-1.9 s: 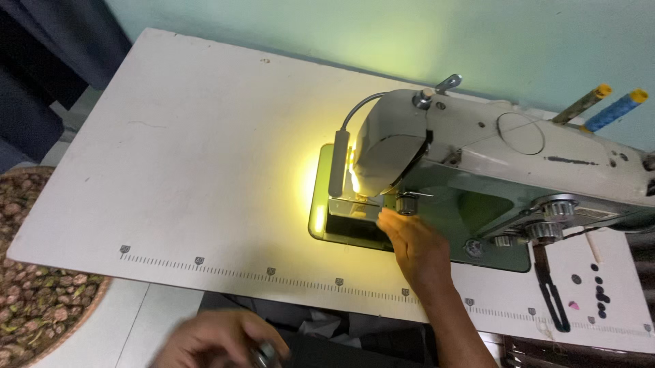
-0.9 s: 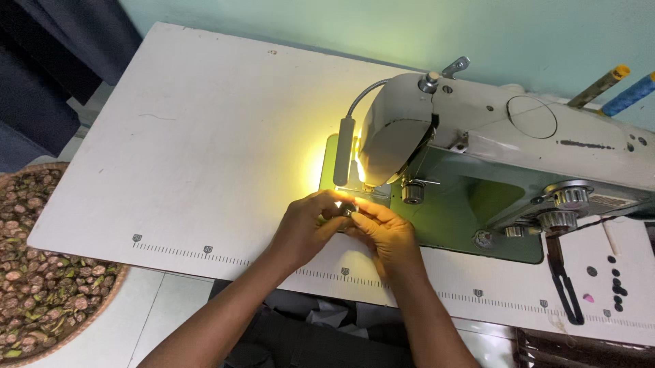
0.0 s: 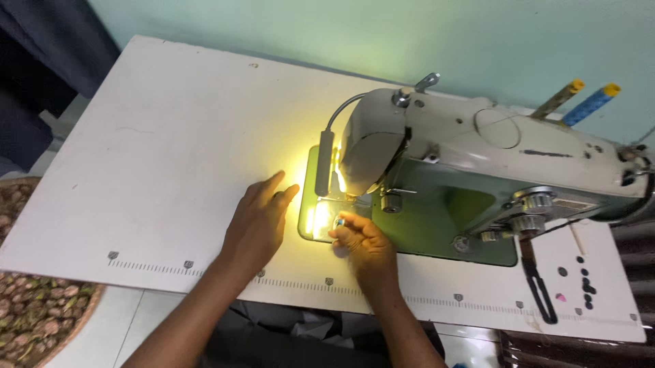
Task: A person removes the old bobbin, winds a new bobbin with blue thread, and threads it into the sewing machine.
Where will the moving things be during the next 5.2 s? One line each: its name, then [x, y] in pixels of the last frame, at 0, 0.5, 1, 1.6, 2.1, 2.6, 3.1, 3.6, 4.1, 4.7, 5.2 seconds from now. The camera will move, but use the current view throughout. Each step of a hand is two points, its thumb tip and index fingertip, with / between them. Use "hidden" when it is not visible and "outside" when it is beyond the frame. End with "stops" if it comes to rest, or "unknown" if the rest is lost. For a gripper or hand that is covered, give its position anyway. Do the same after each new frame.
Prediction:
metal bobbin case: [294, 206] [279, 199] stops
bobbin with blue thread: [340, 222] hidden hidden hidden hidden hidden hidden hidden hidden hidden [362, 224]
left hand: [281, 214]/[294, 195] [327, 248]/[327, 233] [344, 250]/[343, 260] [329, 256]/[333, 259] [329, 261]/[334, 261] [303, 217]/[307, 217] [355, 245]/[355, 243] [342, 240]/[345, 244] [303, 225]/[310, 212] [345, 225]/[345, 217] [329, 252]/[331, 255]
right hand: [339, 234]/[341, 221] [359, 237]/[353, 223] [379, 228]/[407, 234] [441, 303]/[441, 309] [333, 259]/[321, 248] [376, 236]/[374, 234] [371, 235]/[370, 229] [339, 259]/[338, 228] [372, 229]/[372, 229] [346, 242]/[344, 238] [373, 230]/[372, 226]

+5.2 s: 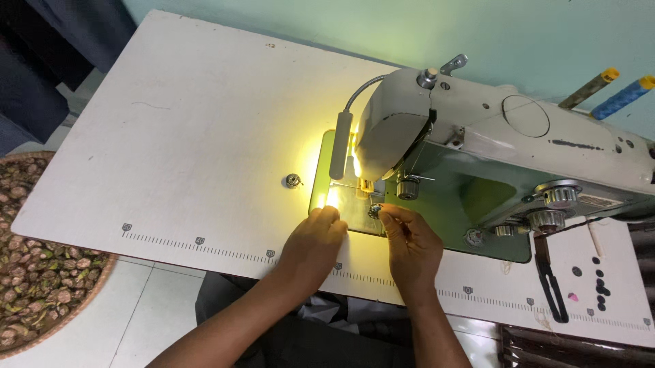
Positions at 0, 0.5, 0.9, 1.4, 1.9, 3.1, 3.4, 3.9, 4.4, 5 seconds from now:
bobbin with blue thread: [375, 212] [379, 216] [373, 221] [375, 221] [360, 220] [354, 218] [342, 216] stops
left hand: [339, 239]/[340, 242] [254, 204]/[258, 206] [318, 227]/[319, 229] [333, 224]/[333, 237] [332, 232]/[340, 233] [347, 223]/[351, 218] [337, 217]/[338, 211] [337, 222]/[337, 218] [345, 229]/[349, 219] [339, 220]/[348, 213]
right hand: [385, 218]/[385, 214] [389, 223]/[389, 218] [384, 226]/[384, 221] [386, 228]/[385, 224] [370, 232]/[368, 228] [360, 236]/[359, 230] [376, 230]/[375, 232] [356, 239]/[358, 221] [355, 237]/[355, 237] [392, 221]/[387, 209]

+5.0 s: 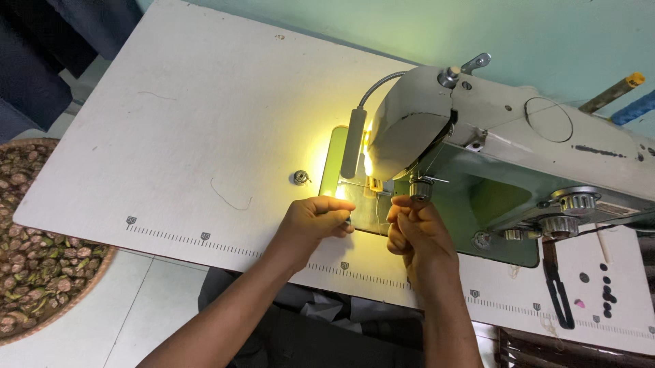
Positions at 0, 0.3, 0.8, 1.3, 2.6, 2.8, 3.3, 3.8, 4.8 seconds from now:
bobbin with blue thread: [348, 218] [353, 214] [358, 213] [362, 219] hidden hidden hidden [352, 212] [358, 217]
left hand: [347, 218]/[355, 212] [353, 214]/[360, 207] [360, 225]/[362, 212] [362, 229]/[366, 220] [367, 233]/[372, 225] [373, 242]/[381, 235] [363, 235]/[362, 243] [351, 207]/[361, 210] [361, 224]/[365, 211]
right hand: [401, 221]/[396, 209] [388, 226]/[382, 219] [367, 231]/[365, 238] [371, 232]/[368, 237] [404, 240]/[401, 224] [397, 240]/[394, 225] [377, 244]/[372, 231] [385, 229]/[383, 228] [372, 227]/[371, 228]

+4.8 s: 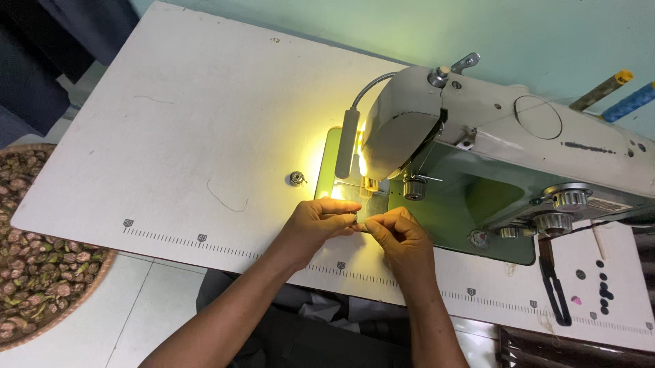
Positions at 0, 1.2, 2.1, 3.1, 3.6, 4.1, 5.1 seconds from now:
left hand: [357, 223]/[361, 210] [353, 209]/[356, 200] [354, 213]/[359, 209] [357, 229]/[361, 216] [353, 217]/[356, 205] [348, 210]/[357, 206] [354, 219]/[359, 208]

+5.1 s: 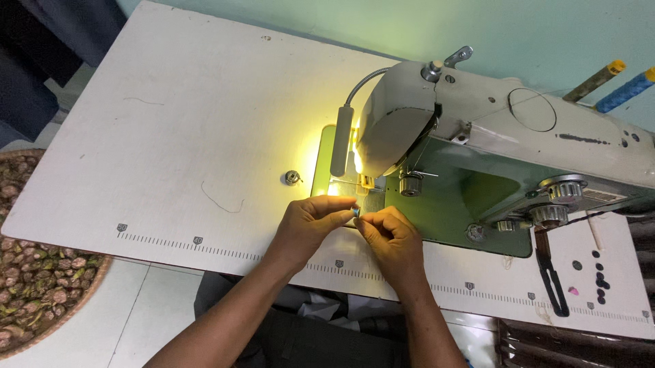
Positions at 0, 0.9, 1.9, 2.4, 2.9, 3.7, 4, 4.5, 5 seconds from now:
bobbin with blue thread: [356, 212] [353, 217] [359, 229] [355, 217] hidden hidden hidden hidden hidden
left hand: [350, 216]/[355, 205] [352, 230]/[357, 214] [353, 236]/[365, 227] [363, 233]/[361, 219] [356, 224]/[352, 225] [356, 222]/[357, 216] [364, 229]/[367, 230] [367, 233]/[368, 226] [356, 221]/[361, 220]
right hand: [359, 226]/[360, 226] [367, 222]/[364, 226] [388, 219]/[391, 210] [384, 222]/[386, 211] [379, 218]/[377, 205] [378, 206]/[361, 210] [382, 207]/[364, 208] [386, 207]/[366, 208] [360, 222]/[363, 217]

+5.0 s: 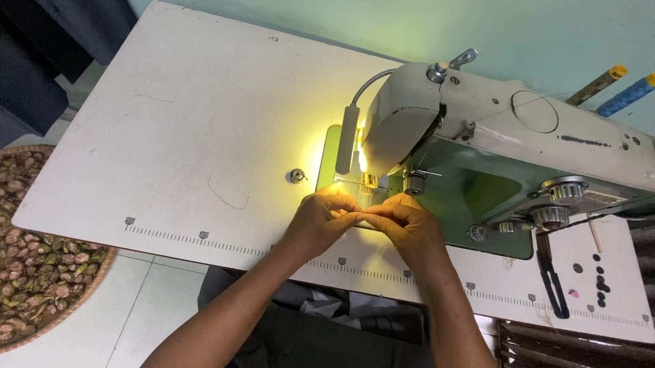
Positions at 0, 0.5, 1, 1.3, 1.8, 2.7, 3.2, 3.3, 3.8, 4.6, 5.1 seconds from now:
bobbin with blue thread: hidden [352, 203] [353, 204] [353, 206] [354, 208] [351, 202] [357, 213] [354, 208] [355, 211] [364, 219] [375, 223]
left hand: [360, 220]/[365, 219] [357, 216]/[355, 194] [354, 217]/[357, 202] [354, 217]/[357, 203] [356, 221]/[360, 207] [353, 212]/[351, 199] [353, 226]/[356, 211] [348, 221]/[352, 204] [352, 217]/[354, 204] [363, 224]/[357, 217] [368, 223]/[368, 223]
right hand: [364, 221]/[366, 216] [378, 201]/[376, 207] [375, 199]/[375, 205] [373, 200]/[373, 206] [373, 202]/[373, 206] [360, 212]/[358, 214] [367, 213]/[367, 217] [361, 225]/[361, 231] [361, 243]/[355, 243] [370, 252]/[372, 231] [566, 277]/[566, 286]

